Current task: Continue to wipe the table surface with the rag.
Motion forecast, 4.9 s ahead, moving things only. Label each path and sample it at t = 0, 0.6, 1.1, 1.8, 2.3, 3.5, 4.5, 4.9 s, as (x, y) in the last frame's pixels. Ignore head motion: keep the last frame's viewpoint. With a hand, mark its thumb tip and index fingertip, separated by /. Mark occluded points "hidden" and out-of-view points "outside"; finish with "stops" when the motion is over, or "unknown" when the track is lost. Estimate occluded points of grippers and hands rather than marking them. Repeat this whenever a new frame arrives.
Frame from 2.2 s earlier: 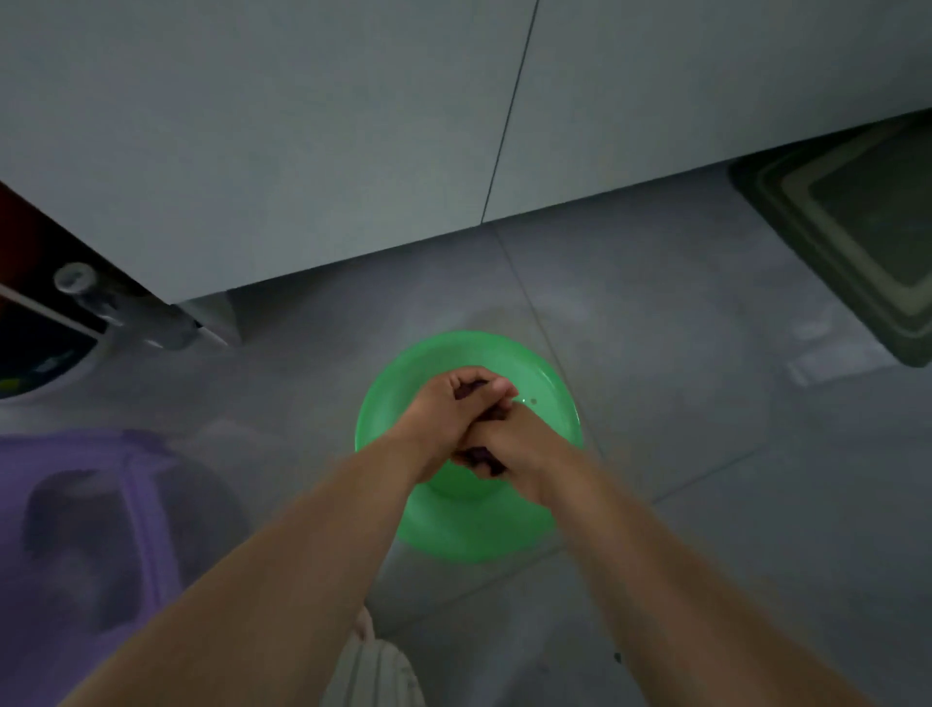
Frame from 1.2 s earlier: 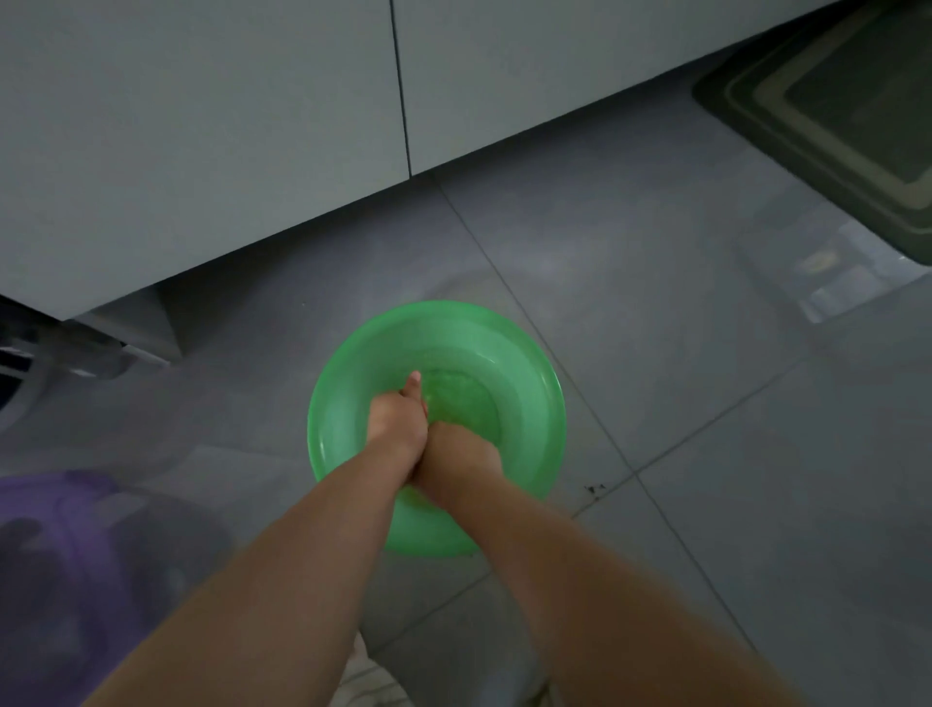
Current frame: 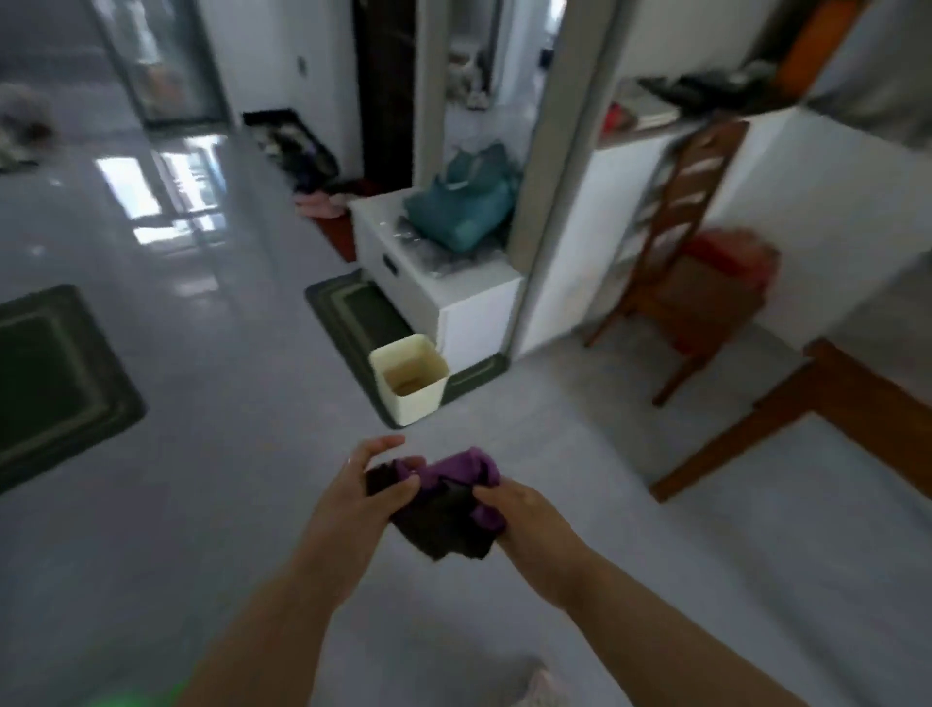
purple and black rag: (441, 501) outside outside outside outside (918, 380) outside outside
left hand: (420, 484)/(413, 447) outside outside outside (847, 326)/(839, 304) (892, 340)/(885, 328) outside outside
right hand: (468, 493)/(448, 500) outside outside outside outside (898, 379)/(890, 367) outside outside

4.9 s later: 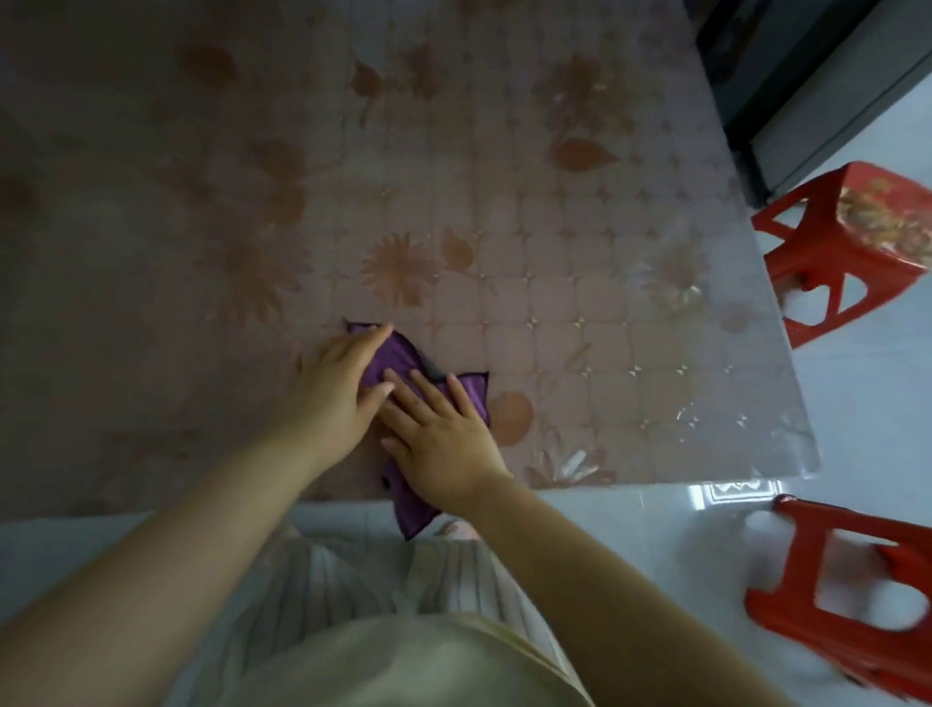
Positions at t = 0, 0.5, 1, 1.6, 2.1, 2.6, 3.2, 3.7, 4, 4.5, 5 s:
purple and black rag: (415, 408) (723, 301) (588, 340) (90, 207) outside hidden hidden hidden hidden (419, 348) (611, 373)
left hand: (388, 377)/(385, 321) (444, 396)/(435, 338) (407, 358)/(400, 300) outside outside unknown
right hand: (389, 432)/(377, 389) (669, 264)/(704, 237) (562, 343)/(572, 308) (13, 218)/(25, 173) (156, 297)/(164, 257) unknown

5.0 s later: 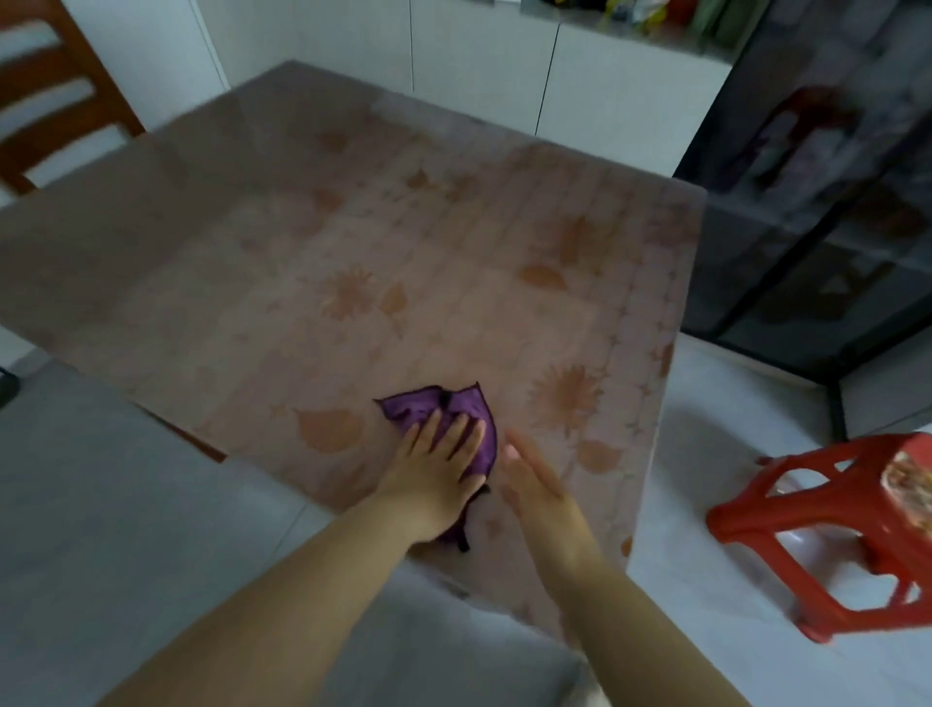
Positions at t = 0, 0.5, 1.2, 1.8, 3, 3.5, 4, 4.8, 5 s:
purple and black rag: (447, 442) (616, 372) (593, 235) (606, 270) (592, 170) (653, 212) (609, 196) (503, 202) (609, 220)
left hand: (481, 465)/(478, 414) (644, 379)/(615, 341) (620, 230)/(597, 204) (633, 279)/(589, 297) (636, 231)/(606, 230) (683, 194)/(646, 209) (667, 181)/(632, 214) (603, 192)/(591, 203) (621, 192)/(611, 205)
right hand: (502, 448)/(494, 421) (774, 396)/(752, 376) (737, 289)/(722, 269) (628, 250)/(597, 242) (589, 173)/(558, 175) (684, 212)/(671, 233) (623, 191)/(618, 205) (529, 205)/(510, 217) (628, 209)/(627, 229)

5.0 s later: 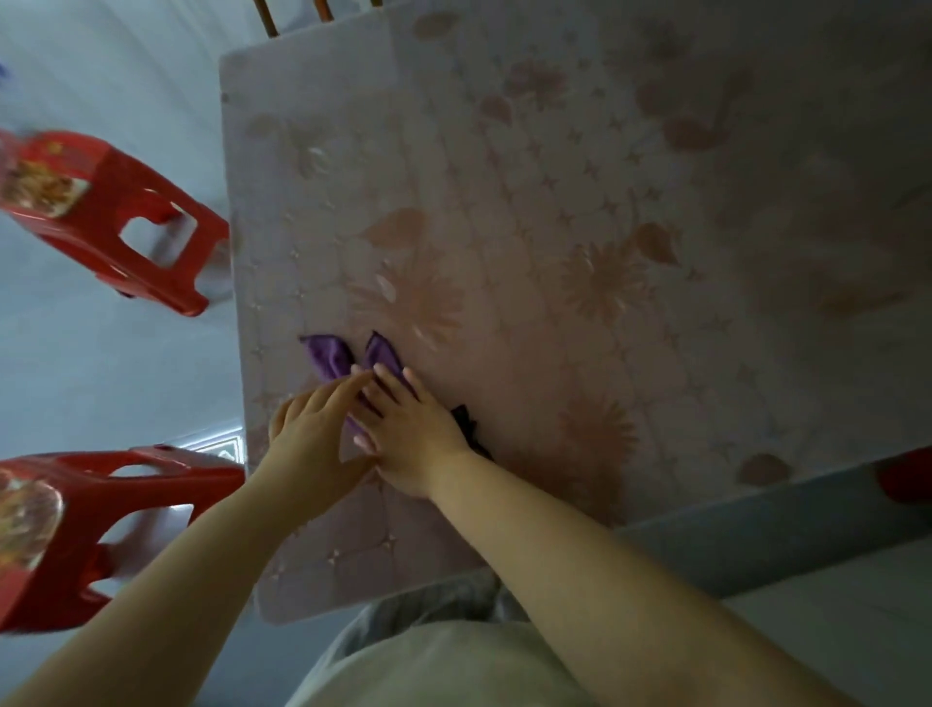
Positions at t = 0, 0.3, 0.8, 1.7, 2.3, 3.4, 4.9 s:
purple and black rag: (371, 383) (553, 408) (653, 315) (890, 246) (631, 337) (931, 311) outside
left hand: (381, 450)/(367, 365) (434, 456)/(419, 370) (677, 345)/(626, 281) (921, 284)/(905, 228) (606, 411)/(566, 344) outside/(900, 266) outside
right hand: (356, 429)/(340, 383) (554, 451)/(534, 408) (656, 329)/(639, 269) outside (606, 376)/(584, 325) outside/(893, 331) outside

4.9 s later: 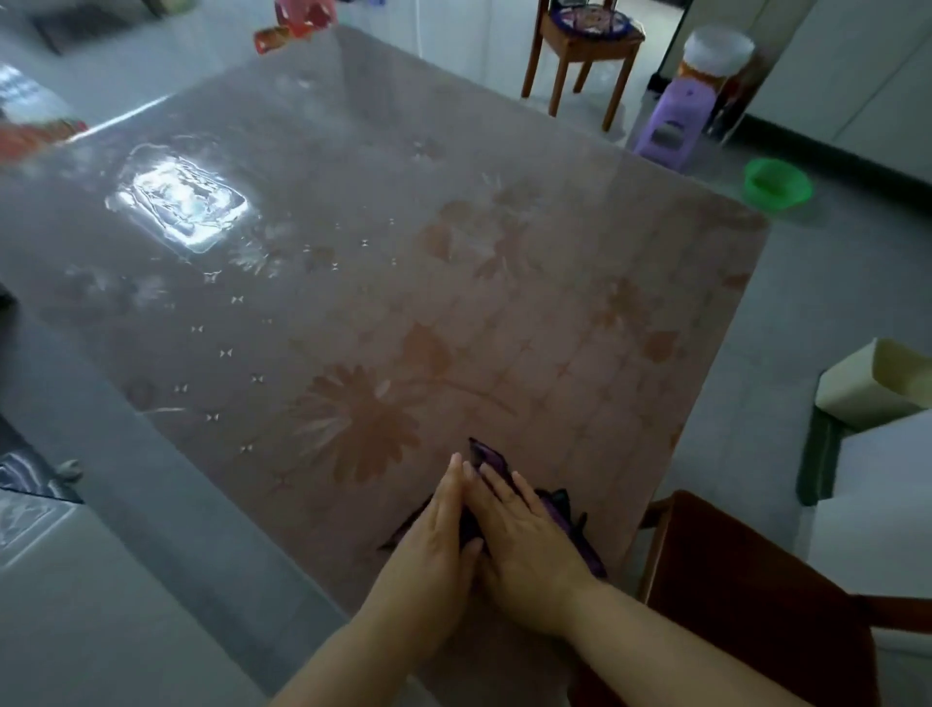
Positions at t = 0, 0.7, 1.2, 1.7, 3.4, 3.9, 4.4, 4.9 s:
purple and black rag: (495, 510) (468, 361) (367, 374) (597, 323) (557, 291) (627, 236) (365, 118) (618, 251)
left hand: (485, 528)/(457, 449) (516, 361)/(464, 331) (397, 345)/(332, 345) (644, 329)/(625, 292) (555, 270)/(526, 288) unknown
right hand: (467, 531)/(456, 463) (495, 402)/(456, 359) (664, 362)/(640, 311) (775, 380)/(793, 323) (677, 166)/(670, 166) (644, 226)/(633, 253) (360, 106)/(340, 111) (637, 233)/(632, 262)

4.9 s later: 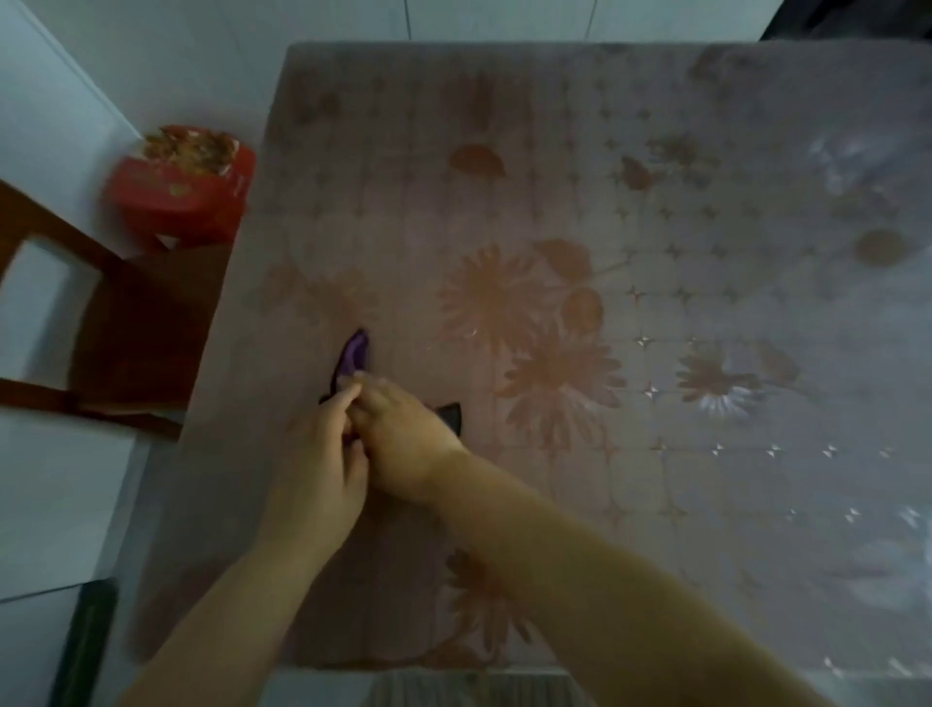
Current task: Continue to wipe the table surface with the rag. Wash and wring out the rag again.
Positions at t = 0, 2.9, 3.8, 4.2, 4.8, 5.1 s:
purple and black rag: (364, 391) (659, 382) outside outside hidden hidden
left hand: (360, 441)/(355, 388) (676, 402)/(658, 364) outside outside unknown
right hand: (350, 437)/(341, 393) (799, 465)/(827, 402) outside outside unknown

